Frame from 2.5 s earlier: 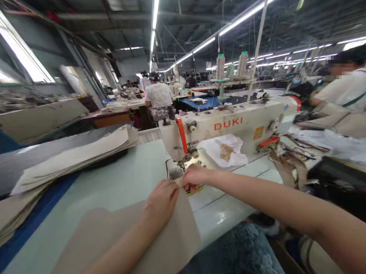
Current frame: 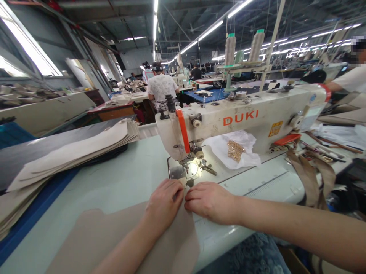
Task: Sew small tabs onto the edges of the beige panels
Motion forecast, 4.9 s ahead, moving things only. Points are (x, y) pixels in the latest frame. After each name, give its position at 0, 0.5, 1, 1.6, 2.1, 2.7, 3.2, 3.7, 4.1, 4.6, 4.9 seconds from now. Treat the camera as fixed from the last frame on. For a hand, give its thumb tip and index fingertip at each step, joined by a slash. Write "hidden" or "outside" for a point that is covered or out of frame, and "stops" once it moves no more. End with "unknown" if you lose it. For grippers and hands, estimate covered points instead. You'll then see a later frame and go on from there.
beige panel: (133, 242) (135, 241) (135, 239) (134, 241) (133, 241) (132, 244) (129, 245) (138, 227) (144, 211) (144, 205) (143, 209)
small beige tab with gold ring: (183, 182) (183, 182) (183, 182) (184, 182) (183, 182) (184, 183) (183, 183) (186, 175) (187, 169) stops
left hand: (182, 188)/(184, 195) (182, 188)/(185, 194) (182, 188)/(185, 194) (182, 188)/(185, 192) (182, 188)/(184, 193) (182, 189)/(185, 193) (181, 192)/(187, 191) (184, 182)/(189, 181) (184, 173)/(189, 172) stops
right hand: (188, 210)/(189, 212) (188, 211)/(189, 212) (190, 206)/(189, 204) (190, 206)/(189, 204) (188, 207)/(191, 210) (188, 206)/(191, 205) (189, 205)/(191, 204) (191, 193)/(192, 190) (191, 183)/(192, 183) (190, 180)/(191, 181) (189, 181)/(190, 180)

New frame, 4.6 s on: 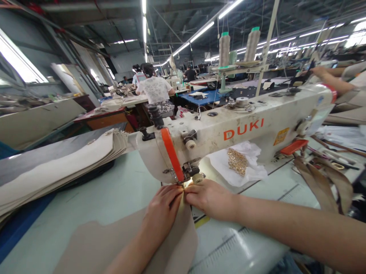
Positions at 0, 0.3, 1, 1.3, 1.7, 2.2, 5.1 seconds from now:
beige panel: (132, 247) (130, 255) (129, 266) (131, 261) (129, 261) (130, 257) (29, 180)
left hand: (181, 193)/(185, 192) (181, 194)/(185, 192) (180, 200)/(185, 191) (182, 201)/(186, 191) (181, 200)/(185, 192) (182, 198)/(186, 191) (23, 199)/(16, 190)
right hand: (188, 203)/(190, 204) (188, 204)/(189, 202) (189, 212)/(193, 212) (189, 212)/(191, 212) (190, 213)/(193, 213) (188, 211)/(192, 212) (190, 221)/(195, 223)

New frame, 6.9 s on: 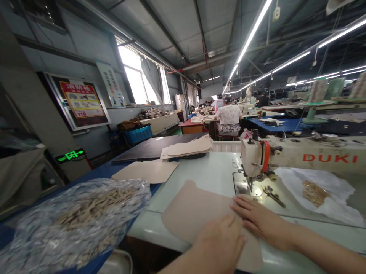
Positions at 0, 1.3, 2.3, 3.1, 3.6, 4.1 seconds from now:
beige panel: (206, 221) (214, 230) (217, 222) (225, 205) (234, 198) (235, 198)
small beige tab: hidden hidden (120, 187) (239, 195) (251, 193) (249, 194)
left hand: (244, 240)/(242, 222) (111, 206)/(109, 205) (129, 187)/(128, 177) (239, 201)/(240, 187) (253, 194)/(251, 197) (252, 196)/(249, 201)
right hand: (241, 224)/(230, 207) (236, 228)/(227, 211) (237, 225)/(227, 209) (255, 200)/(255, 199) (273, 191)/(269, 191) (287, 179)/(288, 175)

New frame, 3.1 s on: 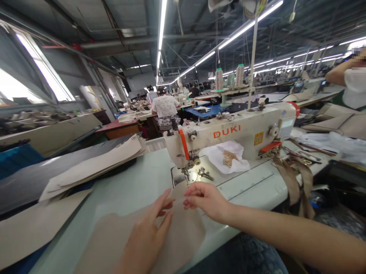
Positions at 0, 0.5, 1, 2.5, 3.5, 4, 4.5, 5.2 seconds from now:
beige panel: (140, 240) (158, 217) (163, 215) (168, 213) (166, 211) (164, 212) (160, 216) (142, 231)
small beige tab: (170, 202) (186, 189) stops
small gold ring: hidden hidden hidden hidden hidden hidden (213, 157) (196, 183)
left hand: (170, 210)/(172, 191) (186, 190)/(187, 194) (186, 192)/(186, 198) stops
right hand: (183, 201)/(186, 197) (201, 178)/(199, 180) (213, 159)/(214, 155) unknown

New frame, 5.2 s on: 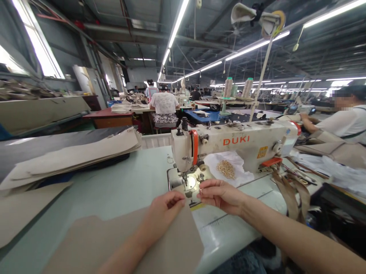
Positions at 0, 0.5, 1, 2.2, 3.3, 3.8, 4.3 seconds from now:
small gold ring: (200, 191) (185, 193) (184, 192) (183, 194) (181, 199) (182, 195) (183, 195)
left hand: (184, 201)/(185, 205) (179, 199)/(181, 203) (178, 197)/(179, 203) (182, 196)/(181, 193) (178, 201)/(178, 200) (181, 198)/(182, 194) (181, 198)/(184, 199)
right hand: (201, 193)/(200, 188) (188, 197)/(184, 193) (187, 195)/(186, 194) (182, 195)/(184, 193) (184, 201)/(189, 203) (184, 196)/(189, 201) (184, 197)/(186, 194)

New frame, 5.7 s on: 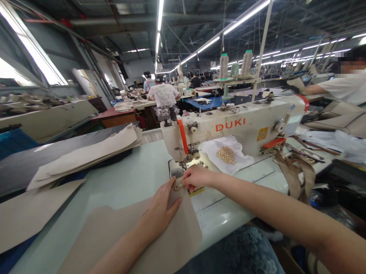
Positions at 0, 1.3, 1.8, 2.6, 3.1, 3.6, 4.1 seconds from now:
beige panel: (137, 236) (137, 237) (138, 234) (139, 224) (140, 222) (140, 223) (140, 230)
small beige tab: (178, 183) (183, 182) (183, 181) (184, 179) (184, 179) (184, 179) (185, 182)
left hand: (179, 197)/(177, 180) (181, 187)/(183, 192) (182, 186)/(183, 192) (183, 185)/(185, 188) (183, 184)/(186, 188) (184, 184)/(186, 188) (183, 188)/(187, 187)
right hand: (184, 186)/(185, 187) (189, 189)/(193, 191) (193, 213)/(192, 212) (189, 205)/(191, 207) (189, 205)/(191, 207) (189, 205)/(192, 206) (188, 199)/(188, 197)

